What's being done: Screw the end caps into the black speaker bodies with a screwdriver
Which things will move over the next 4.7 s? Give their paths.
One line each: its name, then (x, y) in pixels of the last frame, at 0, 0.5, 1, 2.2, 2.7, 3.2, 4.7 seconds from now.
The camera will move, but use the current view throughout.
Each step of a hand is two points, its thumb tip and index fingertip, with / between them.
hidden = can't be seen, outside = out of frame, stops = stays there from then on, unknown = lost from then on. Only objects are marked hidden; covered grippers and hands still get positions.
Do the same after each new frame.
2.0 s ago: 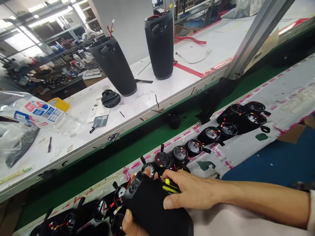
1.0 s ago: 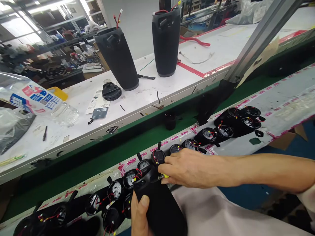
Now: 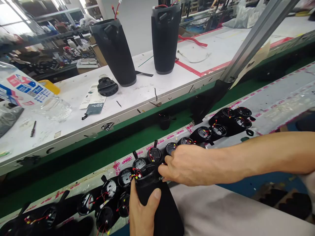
yellow and black screwdriver: (164, 178) (162, 172) (163, 173) (160, 167) (163, 162) (162, 165) (161, 175)
left hand: (154, 183)/(140, 173) (150, 183)/(142, 170) (151, 182)/(143, 170) (146, 182)/(141, 171) (143, 183)/(147, 174) (145, 178)/(149, 168) (153, 182)/(140, 172)
right hand: (166, 176)/(169, 172) (159, 180)/(165, 170) (159, 180)/(167, 171) (154, 175)/(158, 168) (159, 170)/(165, 164) (158, 172)/(165, 165) (159, 177)/(163, 171)

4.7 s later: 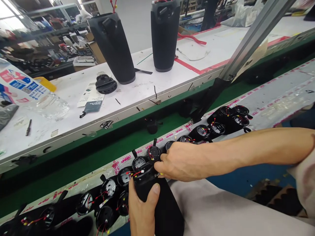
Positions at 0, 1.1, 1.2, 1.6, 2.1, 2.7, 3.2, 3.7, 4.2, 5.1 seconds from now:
yellow and black screwdriver: (161, 174) (158, 171) (159, 173) (161, 175) (158, 168) (160, 173) (161, 171) (161, 170) (162, 172) (159, 176)
left hand: (153, 180)/(139, 171) (145, 181)/(141, 167) (145, 181)/(139, 167) (149, 182)/(138, 169) unknown
right hand: (159, 176)/(163, 169) (158, 175)/(164, 170) (159, 174)/(164, 169) (162, 172)/(164, 169) (156, 174)/(162, 168) (159, 176)/(165, 169) (160, 174)/(165, 167) (159, 173)/(164, 166) (162, 171)/(167, 167) (163, 168)/(163, 169)

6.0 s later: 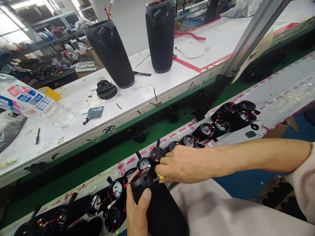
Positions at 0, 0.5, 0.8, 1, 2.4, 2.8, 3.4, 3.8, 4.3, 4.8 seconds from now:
yellow and black screwdriver: (161, 176) (162, 179) (163, 178) (162, 177) (167, 162) (174, 168) (211, 159) (254, 176) (218, 162) (195, 169)
black speaker body: (160, 206) (160, 208) (161, 207) (161, 207) hidden (158, 200) (189, 180) (207, 176) (210, 152) (190, 158)
right hand: (160, 181)/(165, 173) (162, 179)/(167, 173) (166, 173)/(168, 172) (164, 174)/(167, 171) (162, 169)/(163, 167) (167, 179)/(168, 175) (199, 176)/(195, 158) (233, 172)/(229, 160) (214, 158)/(215, 158) (196, 168)/(193, 165)

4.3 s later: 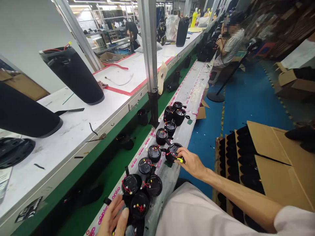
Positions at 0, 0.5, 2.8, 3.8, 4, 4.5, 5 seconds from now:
yellow and black screwdriver: (181, 160) (170, 177) (115, 165) (123, 232) (129, 232) (132, 235) (130, 224)
black speaker body: (173, 155) (163, 170) (162, 175) hidden hidden hidden hidden
black speaker body: (125, 141) (125, 141) (103, 169) outside outside outside outside
right hand: (177, 159)/(178, 158) (171, 176)/(167, 175) (118, 166)/(115, 165) outside/(128, 229) outside/(134, 225) outside/(138, 222) outside/(132, 221)

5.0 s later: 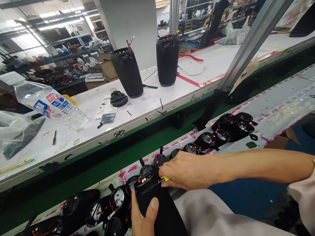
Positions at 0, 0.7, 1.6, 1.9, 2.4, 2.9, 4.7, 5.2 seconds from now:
yellow and black screwdriver: (166, 178) (164, 185) (162, 188) (163, 188) (163, 176) (161, 182) (162, 165) (156, 190)
black speaker body: (160, 208) (159, 213) (158, 213) (158, 214) (160, 211) (160, 212) hidden (154, 213)
left hand: (149, 192)/(138, 183) (153, 193)/(140, 185) (153, 194)/(134, 181) (155, 194)/(134, 180) (144, 194)/(135, 180) (151, 192)/(143, 182) unknown
right hand: (161, 185)/(167, 178) (163, 190)/(170, 184) (163, 188)/(166, 182) (166, 187)/(168, 182) (164, 183)/(164, 180) (161, 187)/(167, 181) (156, 177)/(159, 174) (155, 196)/(163, 192)

